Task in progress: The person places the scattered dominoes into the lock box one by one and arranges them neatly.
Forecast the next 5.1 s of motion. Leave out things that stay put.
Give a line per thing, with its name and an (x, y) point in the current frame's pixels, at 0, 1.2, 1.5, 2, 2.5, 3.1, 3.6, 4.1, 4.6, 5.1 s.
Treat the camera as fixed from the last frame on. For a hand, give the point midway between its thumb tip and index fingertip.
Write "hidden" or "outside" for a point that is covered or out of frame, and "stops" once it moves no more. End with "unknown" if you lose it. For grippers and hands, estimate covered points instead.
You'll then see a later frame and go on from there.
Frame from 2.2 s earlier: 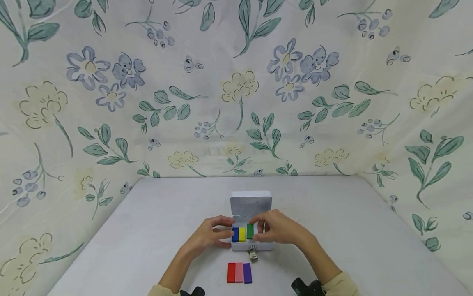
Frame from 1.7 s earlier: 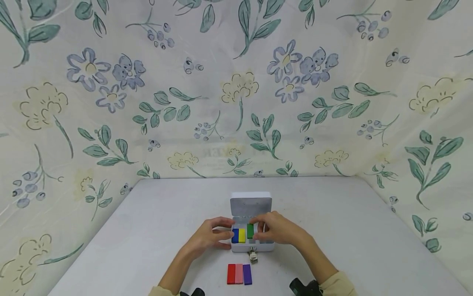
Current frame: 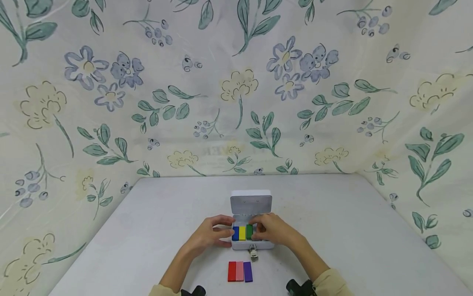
right hand: (245, 232) (245, 234) (245, 234) (244, 233) (245, 231) (245, 229) (247, 231) (247, 233) (248, 239) (249, 243)

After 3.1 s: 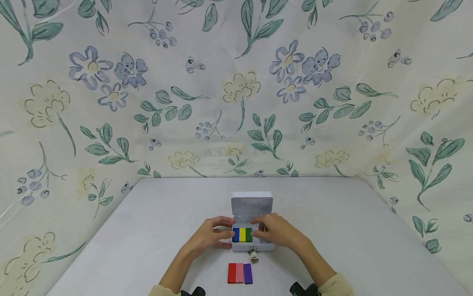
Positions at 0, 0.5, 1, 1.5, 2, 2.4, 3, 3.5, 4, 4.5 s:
right hand: (246, 231) (248, 233) (248, 235) (249, 240) (250, 245) (249, 248) (247, 253) (246, 261) (245, 267) (244, 270)

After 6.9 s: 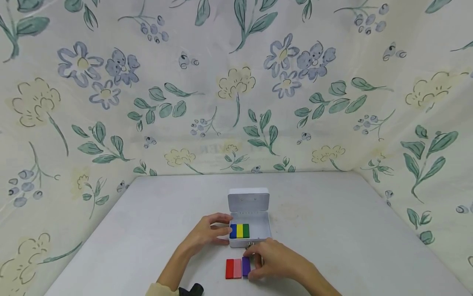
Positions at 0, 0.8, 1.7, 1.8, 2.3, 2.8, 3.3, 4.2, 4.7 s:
purple domino: (246, 266) (246, 263) (250, 225) (251, 223) (252, 221) (253, 224) (252, 226) stops
right hand: (239, 270) (240, 266) (246, 228) stops

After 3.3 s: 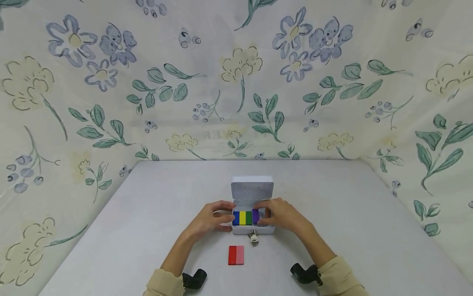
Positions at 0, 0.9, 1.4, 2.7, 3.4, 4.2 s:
right hand: (251, 217) (251, 220) (250, 217) (249, 216) (245, 236) (239, 253)

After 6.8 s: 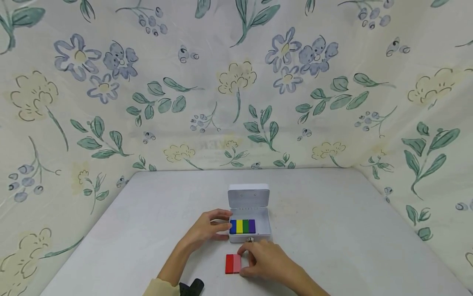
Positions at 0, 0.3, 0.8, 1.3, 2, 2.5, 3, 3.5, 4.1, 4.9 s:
pink domino: (237, 263) (238, 263) (239, 258) (241, 246) (248, 223) (252, 223) (257, 223) stops
right hand: (233, 267) (234, 266) (237, 261) (239, 248) (246, 226) (250, 225) (254, 224) stops

